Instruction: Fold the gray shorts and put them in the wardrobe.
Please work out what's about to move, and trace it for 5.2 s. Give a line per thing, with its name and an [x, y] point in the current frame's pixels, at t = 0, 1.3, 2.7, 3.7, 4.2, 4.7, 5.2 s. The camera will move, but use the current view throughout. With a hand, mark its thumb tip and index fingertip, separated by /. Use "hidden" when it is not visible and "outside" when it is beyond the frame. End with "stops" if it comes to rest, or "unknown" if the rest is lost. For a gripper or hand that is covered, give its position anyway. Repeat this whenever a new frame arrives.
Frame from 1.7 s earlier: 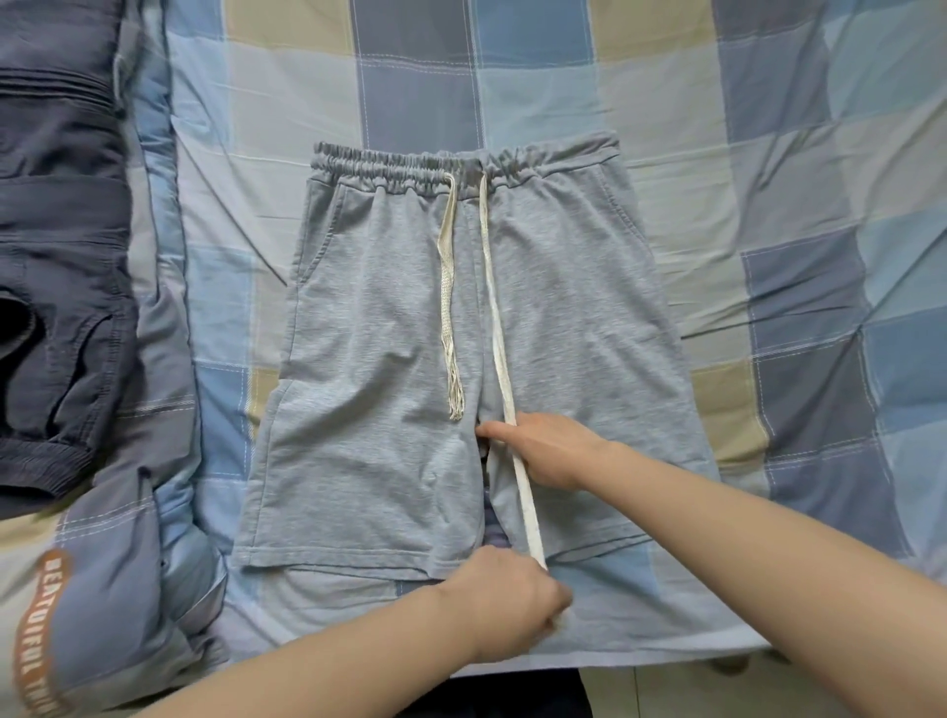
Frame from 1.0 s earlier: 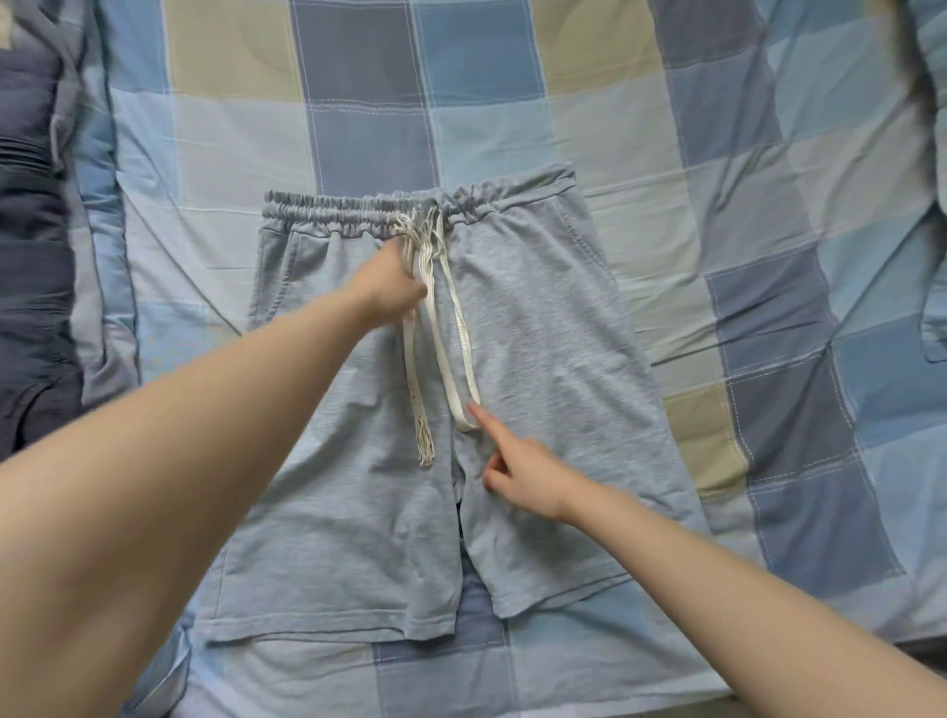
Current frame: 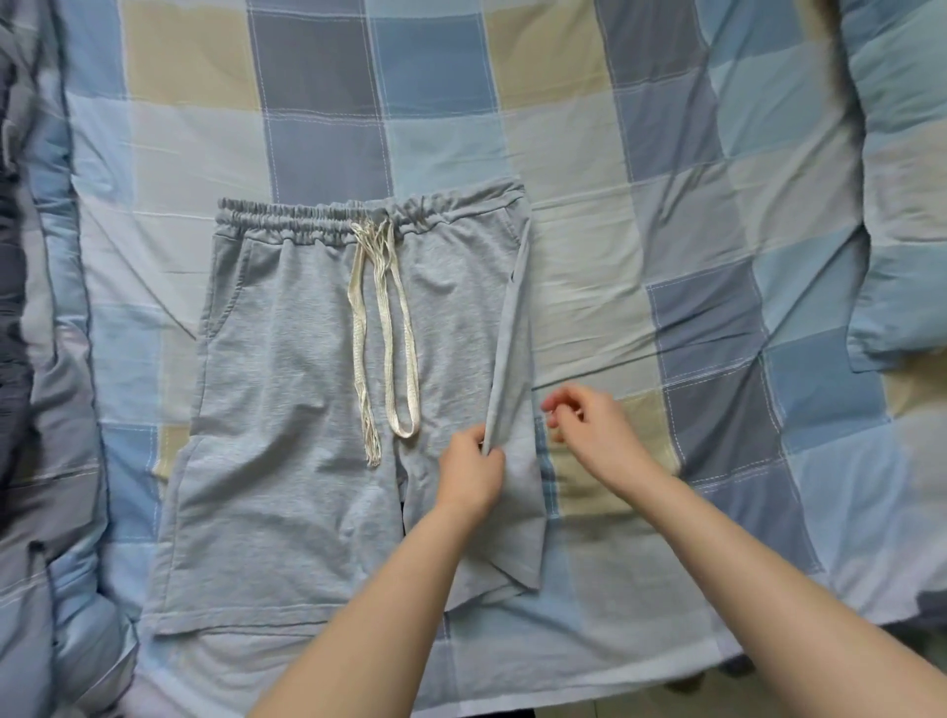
light gray drawstring shorts: [370, 407] [263, 453] [268, 393] [252, 396] [261, 397] [269, 422] [267, 427]
left hand: [493, 455]/[509, 449] [166, 578]/[153, 585] [156, 555]/[170, 573] [146, 573]/[171, 567] [162, 584]/[186, 595] [173, 616]/[161, 637] [397, 557]/[399, 512]
right hand: [558, 409]/[536, 409] [205, 286]/[203, 265] [422, 437]/[411, 443] [381, 441]/[360, 443] [416, 499]/[405, 501] [382, 610]/[413, 629] [393, 456]/[402, 450]

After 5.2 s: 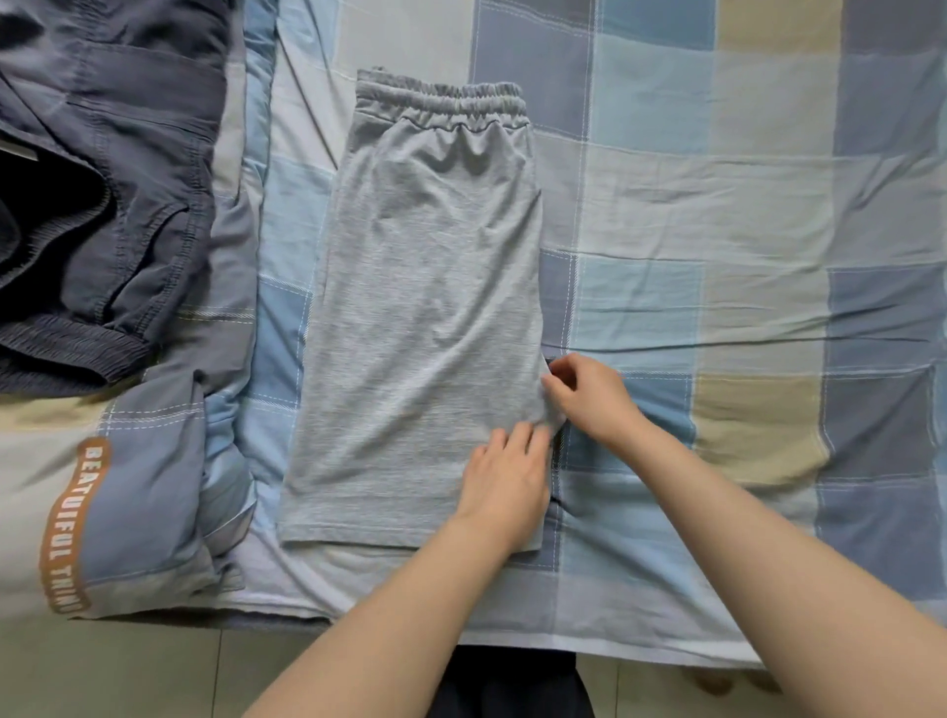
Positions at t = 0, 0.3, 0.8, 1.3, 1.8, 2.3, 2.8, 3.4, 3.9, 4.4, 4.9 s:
light gray drawstring shorts: [426, 318] [428, 319] [419, 313] [421, 316] [425, 267] [422, 263] [431, 287] [452, 407] [451, 393] [443, 394] [575, 500]
left hand: [543, 475]/[544, 433] [560, 460]/[509, 427] [416, 463]/[411, 477] [312, 414]/[364, 404] [317, 331]/[306, 355] [267, 348]/[338, 328] [274, 348]/[373, 321] [323, 372]/[345, 388] [337, 335]/[353, 346] [345, 361]/[354, 377] [403, 409]/[426, 444]
right hand: [545, 377]/[548, 376] [516, 406]/[532, 411] [506, 435]/[469, 420] [492, 447]/[450, 429] [520, 357]/[517, 362] [542, 352]/[492, 338] [534, 368]/[482, 345] [556, 366]/[548, 369] [572, 307]/[550, 320] [534, 342]/[537, 354] [742, 413]/[698, 427]

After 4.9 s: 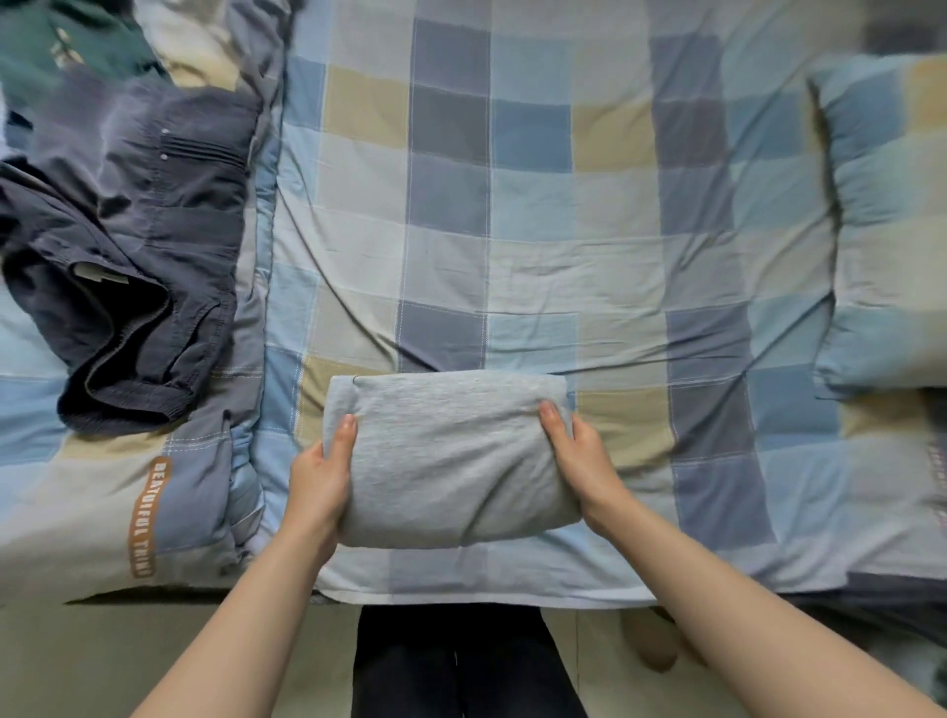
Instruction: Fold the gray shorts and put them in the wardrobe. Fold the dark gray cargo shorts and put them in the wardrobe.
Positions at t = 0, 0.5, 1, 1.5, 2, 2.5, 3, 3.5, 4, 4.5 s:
light gray drawstring shorts: [451, 459] [568, 691] outside hidden hidden hidden hidden hidden hidden hidden
left hand: [351, 412]/[366, 433] [389, 523]/[415, 588] outside unknown
right hand: [539, 403]/[528, 416] [882, 678]/[776, 638] unknown

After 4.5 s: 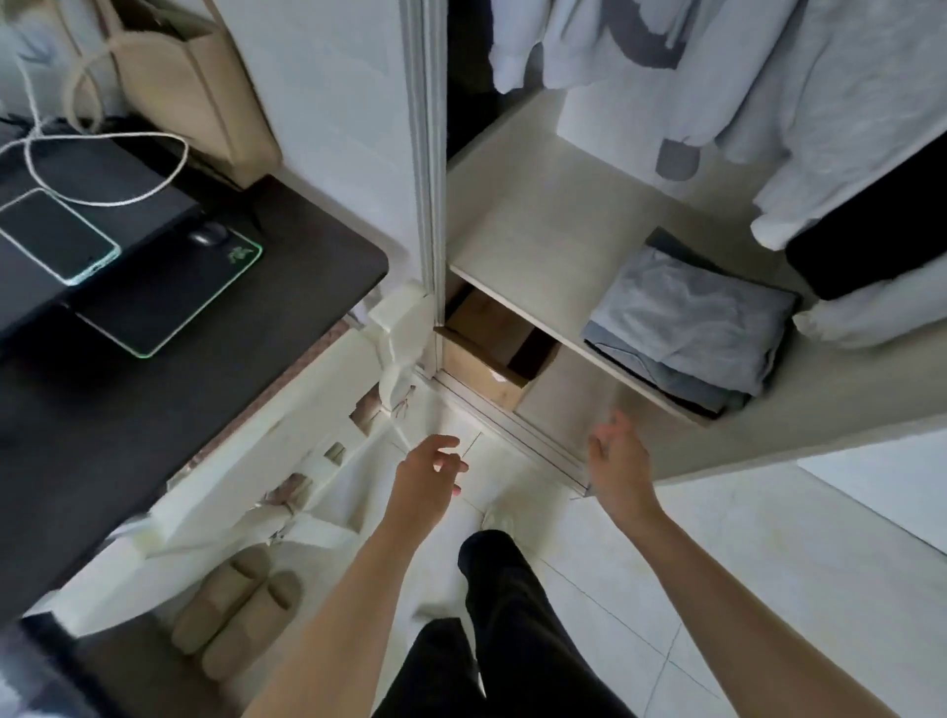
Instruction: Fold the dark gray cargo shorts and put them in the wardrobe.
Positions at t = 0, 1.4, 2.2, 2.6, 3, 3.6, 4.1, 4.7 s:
left hand: [445, 459]/[459, 446] outside outside outside outside outside unknown
right hand: [593, 438]/[597, 433] outside outside outside outside outside unknown

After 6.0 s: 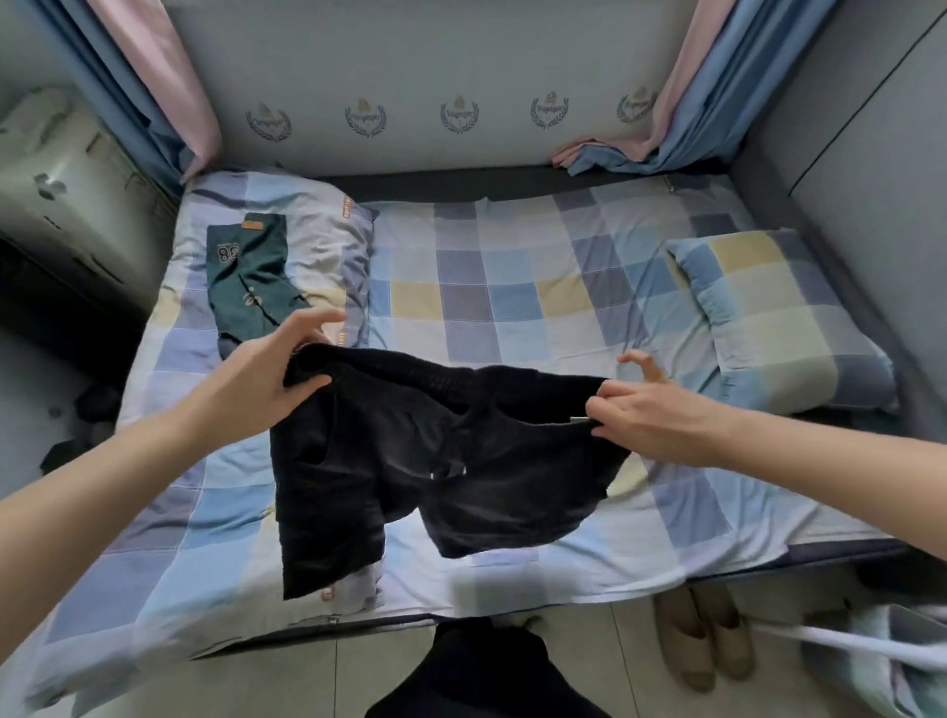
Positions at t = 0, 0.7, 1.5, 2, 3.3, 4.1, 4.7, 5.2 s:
dark gray cargo shorts: [436, 459] [523, 418] [552, 485] [517, 485] [501, 442] [501, 431] [474, 434] [450, 446]
left hand: [329, 376]/[348, 326] [353, 396]/[359, 391] [407, 428]/[411, 421] [427, 423]/[424, 417] [509, 495]/[510, 468] [559, 465]/[561, 467] [520, 473]/[524, 474] [407, 509]/[405, 511]
right hand: [599, 422]/[615, 422] [688, 414]/[708, 403] [673, 393]/[665, 414] [577, 400]/[575, 400] [615, 473]/[617, 473] [587, 433]/[577, 431] [541, 359]/[541, 349] [426, 368]/[428, 362]

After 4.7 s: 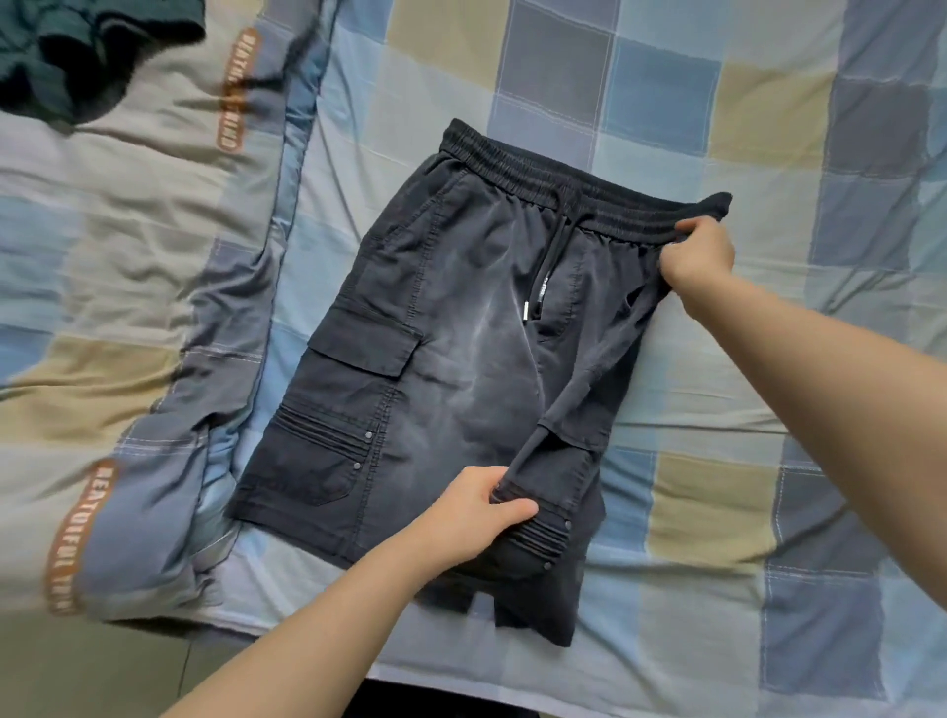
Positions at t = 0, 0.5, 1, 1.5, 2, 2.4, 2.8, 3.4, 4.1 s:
dark gray cargo shorts: [466, 370] [410, 378] [416, 369] [426, 364] [478, 383] [463, 378] [470, 384] [485, 381] [477, 376]
left hand: [531, 506]/[538, 512] [291, 468]/[288, 468] [253, 500]/[242, 440] [288, 439]/[271, 426] [374, 500]/[384, 482] [326, 506]/[317, 461] [489, 375]/[492, 325] [494, 463]/[540, 419] [353, 471]/[339, 472]
right hand: [676, 248]/[682, 226] [410, 186]/[424, 174] [404, 151]/[398, 109] [517, 399]/[492, 407] [616, 392]/[614, 406] [589, 465]/[569, 478] [593, 425]/[573, 428] [552, 585]/[545, 552] [624, 437]/[617, 440]

